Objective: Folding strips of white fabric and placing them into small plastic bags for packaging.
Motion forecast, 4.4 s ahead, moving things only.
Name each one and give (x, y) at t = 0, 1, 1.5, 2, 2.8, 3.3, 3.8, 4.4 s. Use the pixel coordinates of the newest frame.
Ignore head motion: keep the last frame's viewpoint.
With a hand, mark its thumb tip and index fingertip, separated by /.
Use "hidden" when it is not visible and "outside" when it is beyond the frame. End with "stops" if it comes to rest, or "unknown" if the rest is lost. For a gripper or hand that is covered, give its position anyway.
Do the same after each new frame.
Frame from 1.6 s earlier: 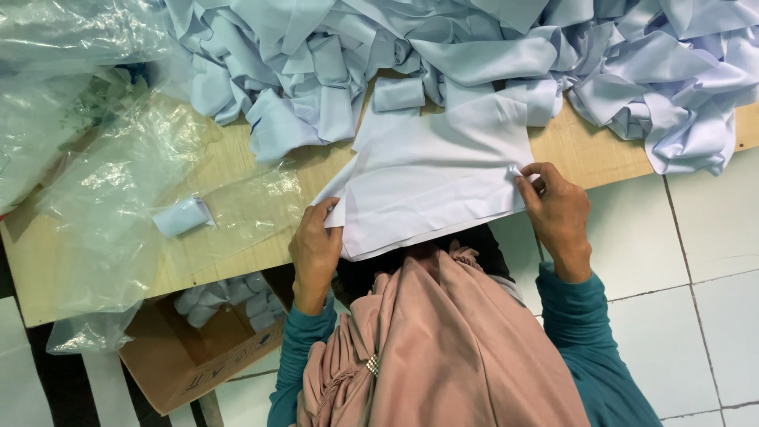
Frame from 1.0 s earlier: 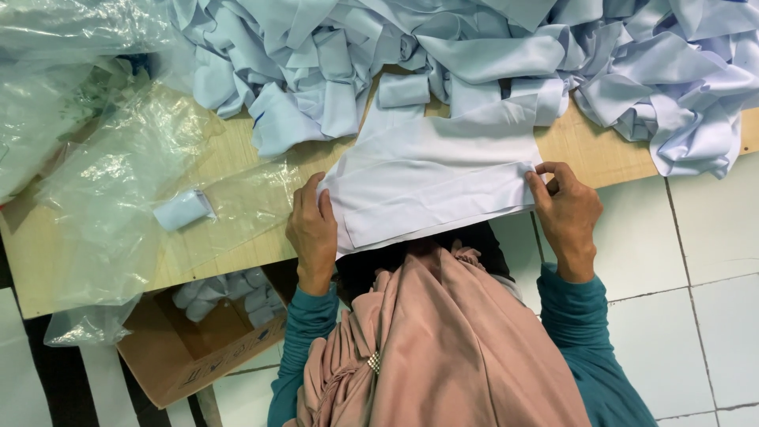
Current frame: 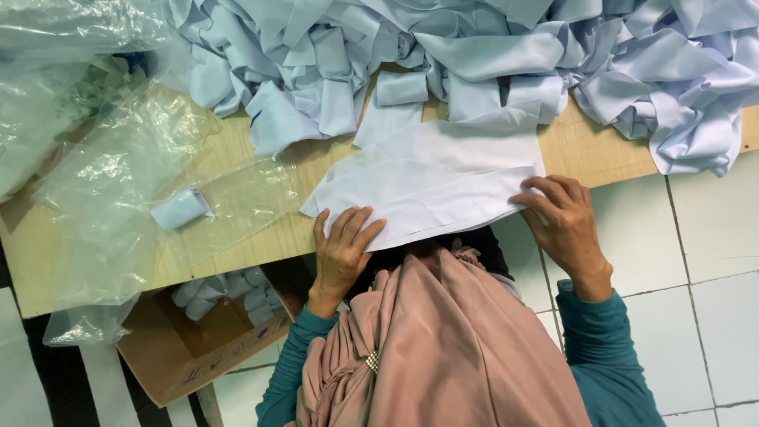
wide white fabric piece: (433, 178) (442, 169) (440, 178) (436, 181) (420, 182) (405, 183) (405, 186) (394, 186)
left hand: (379, 238)/(383, 220) (351, 183)/(354, 161) (373, 168)/(368, 164) (381, 190)/(380, 184) (501, 189)/(499, 165) (478, 170)/(490, 143) (469, 172)/(474, 155) (467, 156)/(471, 155)
right hand: (522, 208)/(514, 199) (536, 130)/(540, 113) (541, 139)/(542, 137) (546, 167)/(537, 166) (523, 161)/(534, 155) (497, 172)/(511, 120) (517, 161)/(519, 134) (468, 192)/(471, 173)

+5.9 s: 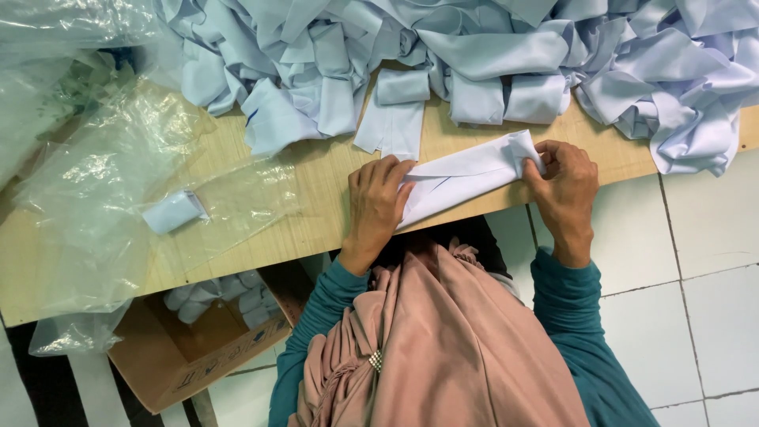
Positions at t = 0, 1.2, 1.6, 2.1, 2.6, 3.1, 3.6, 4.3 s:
wide white fabric piece: (457, 180) (456, 195) (454, 195) (450, 196) (448, 190) (439, 195) (441, 192) (440, 182)
left hand: (412, 186)/(411, 164) (411, 216)/(428, 195) (414, 218)/(436, 193) (430, 213)/(435, 197) (434, 204)/(436, 188) (431, 202)/(433, 187) (432, 202)/(432, 182) (423, 205)/(430, 184)
right hand: (528, 162)/(537, 152) (499, 172)/(518, 146) (491, 178)/(496, 162) (475, 186)/(471, 180) (471, 173)/(471, 149) (455, 197)/(442, 193) (457, 179)/(459, 152) (450, 166)/(453, 143)

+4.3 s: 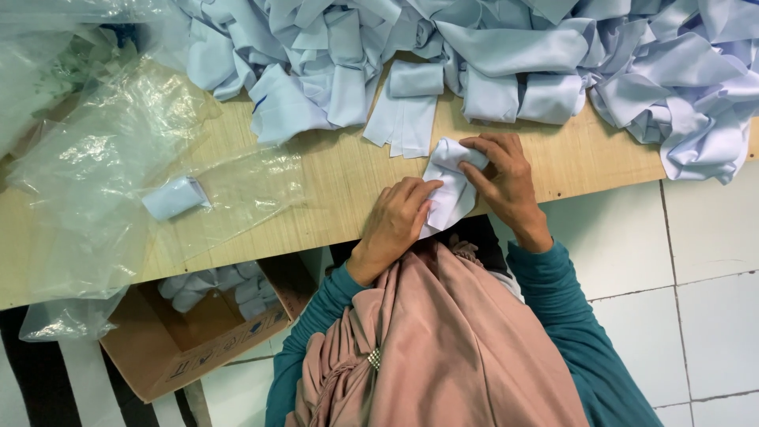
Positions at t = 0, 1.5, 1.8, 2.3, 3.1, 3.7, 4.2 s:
left hand: (432, 203)/(441, 182) (457, 193)/(471, 187) (455, 193)/(460, 190) (443, 201)/(456, 193) (435, 205)/(439, 186) (423, 194)/(415, 193) (443, 209)/(439, 205)
right hand: (462, 164)/(465, 141) (464, 162)/(468, 139) (466, 170)/(465, 152) (472, 190)/(459, 175) (471, 186)/(469, 161) stops

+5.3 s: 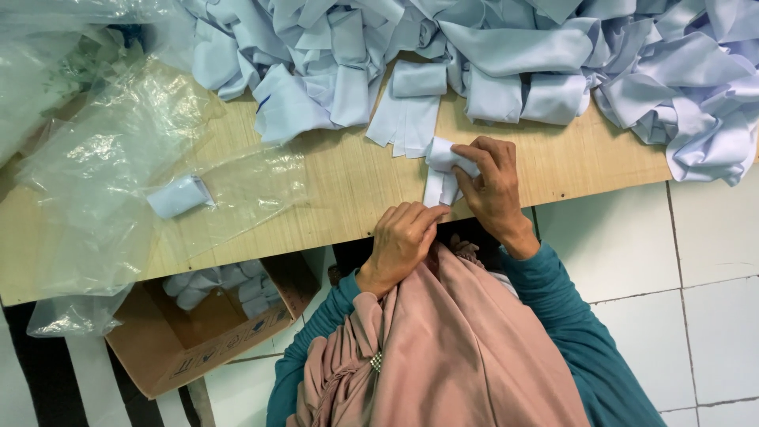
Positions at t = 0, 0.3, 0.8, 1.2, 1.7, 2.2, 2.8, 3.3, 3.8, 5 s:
wide white fabric piece: (446, 166) (445, 167) (440, 180) (444, 185) (430, 203) (369, 199) (323, 180) (343, 190) (348, 208) (323, 237)
small clear plastic bag: (230, 193) (230, 193) (230, 193) (230, 193) (230, 193) (230, 193) (243, 202) (335, 190) (348, 198) (349, 215)
small white fabric roll: (179, 197) (179, 197) (179, 197) (179, 197) (179, 197) (179, 197) (179, 197) (279, 199) (303, 205) (308, 204)
left hand: (437, 221)/(445, 209) (442, 211)/(448, 201) (437, 178)/(437, 143) (431, 198)/(436, 176) (421, 213)/(424, 214) (304, 193)/(267, 201) (301, 199)/(293, 205) (403, 207)/(397, 196) (306, 229)/(286, 205) (345, 256)/(306, 207)
right hand: (459, 167)/(456, 146) (455, 170)/(448, 160) (456, 187)/(448, 169) (451, 191)/(445, 173) (434, 214)/(427, 199) (381, 207)/(372, 191) (333, 188)/(323, 169) (352, 187)/(351, 173) (361, 210)/(351, 187) (333, 248)/(340, 227)

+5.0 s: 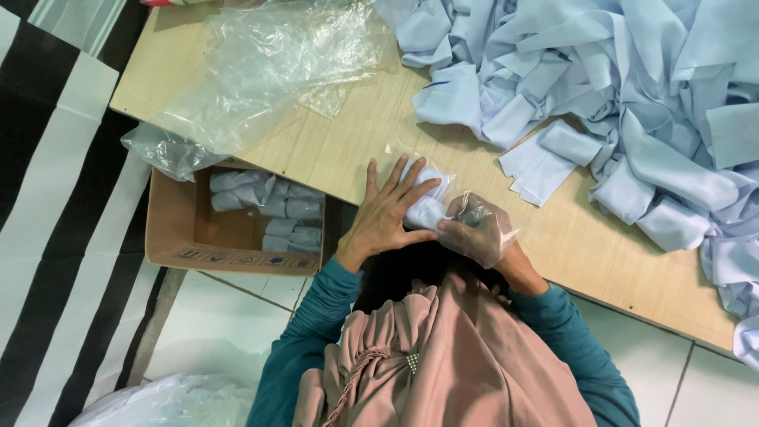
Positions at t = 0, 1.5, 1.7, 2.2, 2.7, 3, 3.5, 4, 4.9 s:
wide white fabric piece: (427, 212) (351, 132) (339, 123) stops
white fabric strip with blue edge: (449, 100) (449, 100) (449, 100) (476, 114) (522, 205) (539, 230) (539, 233) (526, 234) (528, 237)
small clear plastic bag: (445, 211) (383, 143) (371, 133) stops
small white fabric roll: (427, 180) (353, 107) (340, 97) (345, 100) stops
left hand: (439, 239)/(440, 179) (428, 154)/(408, 119) (420, 134)/(397, 102) (473, 146)/(492, 114) (487, 199)/(493, 196) (495, 233)/(491, 212) (495, 220)/(490, 211) (486, 244)/(488, 233) (473, 240)/(474, 241)
right hand: (433, 226)/(445, 214) (524, 167)/(523, 142) (520, 132)/(527, 105) (506, 163)/(504, 153) (611, 237)/(611, 209) (650, 276)/(649, 248) (635, 259)/(641, 249) (604, 240)/(612, 228) (545, 253)/(559, 227)

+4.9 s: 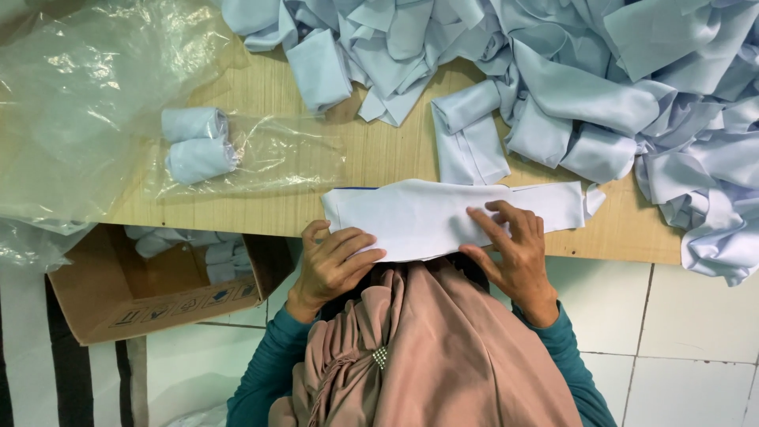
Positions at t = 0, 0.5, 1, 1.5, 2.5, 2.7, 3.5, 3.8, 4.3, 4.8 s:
white fabric strip with blue edge: (451, 217) (445, 222) (449, 221) (448, 223) (436, 218) (438, 219) (460, 220) (467, 222) (467, 221) (431, 218)
left hand: (379, 254)/(382, 253) (374, 256)/(377, 253) (380, 251)/(385, 247) (376, 243)/(377, 239) (354, 229)/(351, 228) (355, 218)/(349, 223) (453, 232)/(463, 224) (452, 231)/(476, 214) (458, 232)/(479, 210) (458, 227)/(486, 200)
right hand: (462, 243)/(469, 211) (551, 206)/(561, 191) (504, 231)/(508, 218) (445, 246)/(435, 239) (436, 223)/(443, 224) (442, 222)/(449, 222) (496, 219)/(500, 218) (599, 216)/(617, 210) (580, 223)/(588, 223) (478, 229)/(490, 197)

